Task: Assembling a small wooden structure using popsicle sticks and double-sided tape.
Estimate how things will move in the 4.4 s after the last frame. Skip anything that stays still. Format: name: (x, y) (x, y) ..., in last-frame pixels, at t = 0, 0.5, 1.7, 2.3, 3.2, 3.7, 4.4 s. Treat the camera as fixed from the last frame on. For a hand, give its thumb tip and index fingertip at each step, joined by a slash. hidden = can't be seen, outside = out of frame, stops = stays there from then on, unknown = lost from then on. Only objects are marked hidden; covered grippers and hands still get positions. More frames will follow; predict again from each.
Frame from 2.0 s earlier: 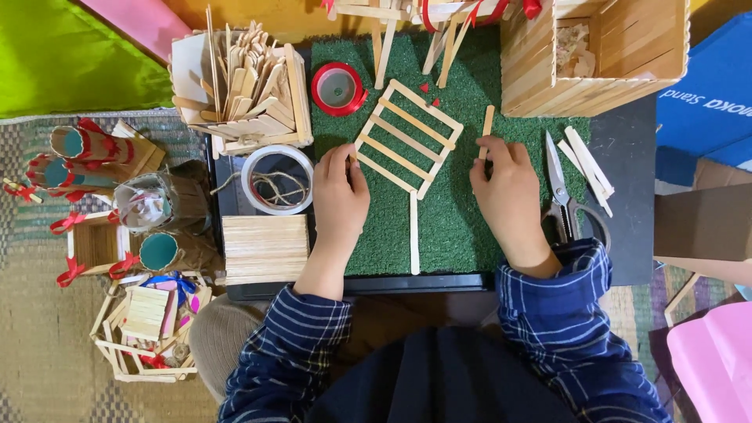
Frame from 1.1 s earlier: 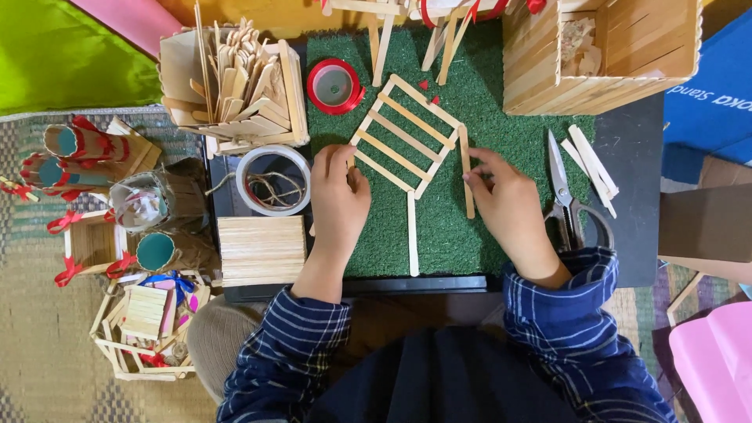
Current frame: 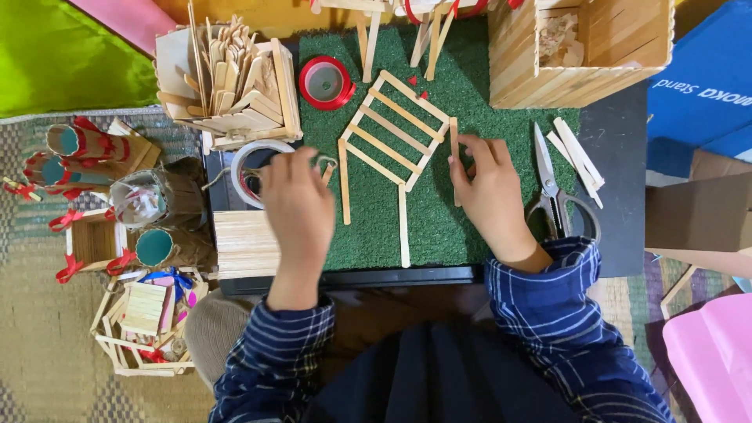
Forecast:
white double-sided tape roll: (261, 172) (277, 174) (459, 140) (479, 157) (553, 131) (553, 130) (544, 131)
piece of jute twine: (249, 181) (326, 166) (378, 189) (395, 197) (271, 192) (262, 187) (242, 167)
left hand: (312, 170)/(316, 157) (308, 189)/(299, 199) (384, 202)/(391, 183) (380, 197)/(393, 189) (232, 219)/(240, 167) (283, 224)/(293, 222) (266, 191)/(261, 177)
right hand: (456, 159)/(462, 141) (458, 158)/(459, 144) (469, 183)/(459, 172) (493, 215)/(481, 199) (548, 195)/(543, 174) (549, 191)/(544, 172) (544, 187)/(538, 170)

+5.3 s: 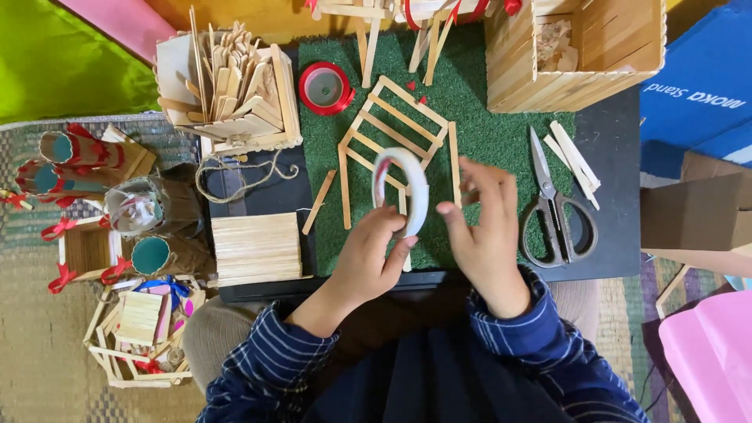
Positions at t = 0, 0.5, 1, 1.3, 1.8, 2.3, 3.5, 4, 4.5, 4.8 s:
white double-sided tape roll: (399, 192) (390, 193) (361, 189) (340, 187) (354, 200) (351, 200) (370, 211) (370, 211) (340, 199) (349, 197)
gray-handled scissors: (550, 196) (550, 196) (550, 196) (550, 196) (552, 197) (547, 227) (450, 243) (450, 242) (467, 232) (444, 244)
left hand: (415, 236)/(413, 230) (406, 232)/(406, 223) (383, 225)/(390, 206) (355, 209)/(362, 212) (357, 214)/(358, 225) (352, 212)/(354, 224) (370, 225)/(372, 234) (372, 225)/(375, 232) (348, 209)/(343, 193) (354, 213)/(301, 156)
right hand: (440, 200)/(463, 156) (436, 201)/(435, 195) (443, 222)/(435, 224) (524, 194)/(532, 182) (539, 234)/(580, 217) (537, 256)/(540, 241) (450, 306)/(448, 256) (455, 304)/(454, 253) (463, 296)/(477, 240) (438, 305)/(462, 249)

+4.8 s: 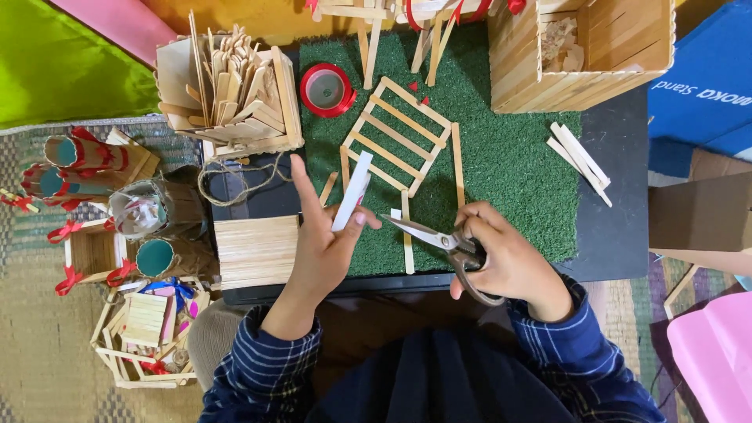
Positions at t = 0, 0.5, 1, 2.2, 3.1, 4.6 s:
white double-sided tape roll: (353, 196) (356, 193) (328, 184) (385, 212) (347, 197) (388, 212)
gray-handled scissors: (449, 242) (437, 248) (434, 247) (449, 242) (436, 255) (444, 241)
left hand: (358, 212)/(305, 155) (365, 211)/(357, 163) (344, 205)/(305, 156) (374, 222)/(391, 214) (361, 215)/(358, 179) (382, 221)/(396, 216)
right hand: (443, 303)/(467, 248) (435, 291)/(460, 247) (438, 288)/(457, 247) (447, 306)/(445, 250) (439, 311)/(459, 254) (443, 309)/(451, 247)

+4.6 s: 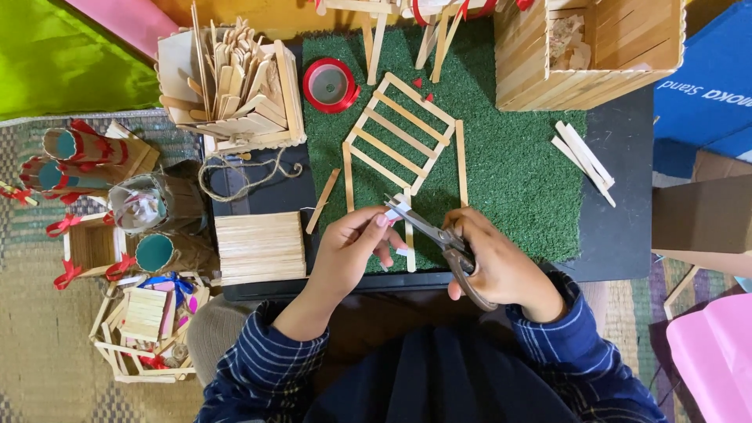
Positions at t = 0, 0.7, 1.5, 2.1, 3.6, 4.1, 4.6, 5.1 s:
white double-sided tape roll: (391, 210) (387, 206) (352, 206) (330, 188) (377, 215) (378, 215) (383, 217) (358, 205)
gray-handled scissors: (448, 241) (462, 236) (432, 255) (439, 261) (449, 238) (449, 238) (449, 240) (463, 236)
left hand: (385, 219)/(400, 215) (381, 217)/(397, 211) (378, 240)/(367, 177) (353, 211)/(341, 160) (369, 215)/(375, 220) (369, 215)/(377, 223) (373, 217)/(381, 226) (371, 213)/(360, 202)
right hand: (446, 308)/(454, 247) (459, 302)/(470, 242) (437, 304)/(456, 250) (445, 326)/(455, 262) (443, 301)/(450, 243) (445, 304)/(449, 241) (447, 308)/(455, 248) (459, 296)/(482, 245)

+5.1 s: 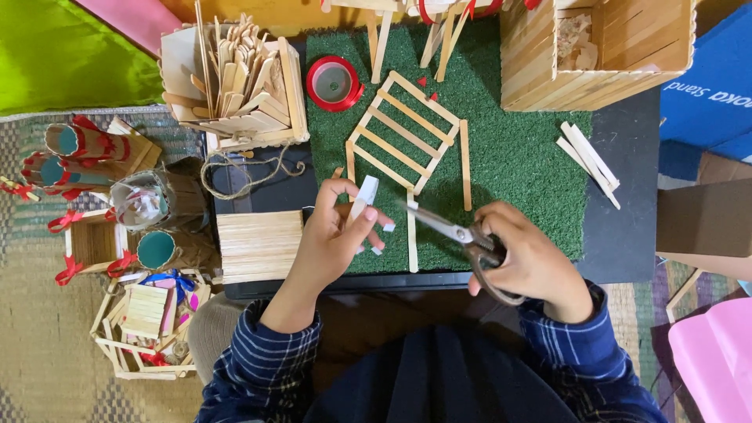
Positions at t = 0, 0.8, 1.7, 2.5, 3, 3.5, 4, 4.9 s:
white double-sided tape roll: (361, 204) (367, 215) (352, 192) (370, 202) (380, 209) (378, 211) (397, 231) (443, 222)
gray-handled scissors: (465, 236) (447, 255) (547, 182) stops
left hand: (374, 212)/(363, 201) (386, 235)/(374, 212) (367, 210)/(346, 187) (388, 226)/(363, 201) (400, 230)/(377, 206) (384, 217)/(366, 201) (372, 226)/(358, 210) (391, 217)/(392, 199)
right hand: (460, 297)/(484, 246) (458, 297)/(471, 253) (544, 215)/(579, 196) (419, 225)/(418, 223) (413, 223)/(413, 219) (450, 195)/(440, 194) (453, 223)/(437, 239) (489, 216)/(481, 230)

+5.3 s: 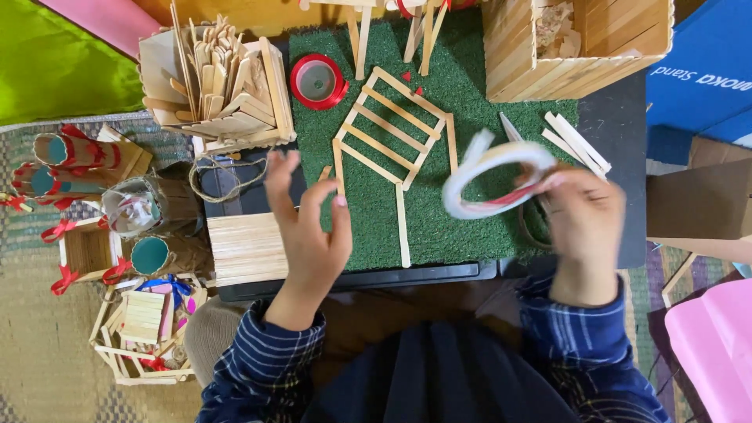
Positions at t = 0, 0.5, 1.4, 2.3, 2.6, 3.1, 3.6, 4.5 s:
white double-sided tape roll: (499, 180) (540, 152) stops
wooden popsicle stick: (452, 155) (452, 155) (452, 155) (452, 155) (452, 155) (456, 157) (409, 172) (412, 187)
left hand: (335, 195)/(338, 187) (330, 174)/(335, 177) (414, 240)/(425, 227) (405, 222)/(437, 210) (395, 206)/(414, 185) (401, 174)/(413, 161) (411, 180)/(406, 170) (410, 193)/(405, 204)
right hand: (548, 180)/(544, 181) (587, 145)/(570, 158) (429, 224)/(429, 221) (434, 217)/(430, 216) (446, 190)/(449, 187) (457, 152)/(476, 104) (414, 188)/(429, 172) (422, 190)/(418, 185)

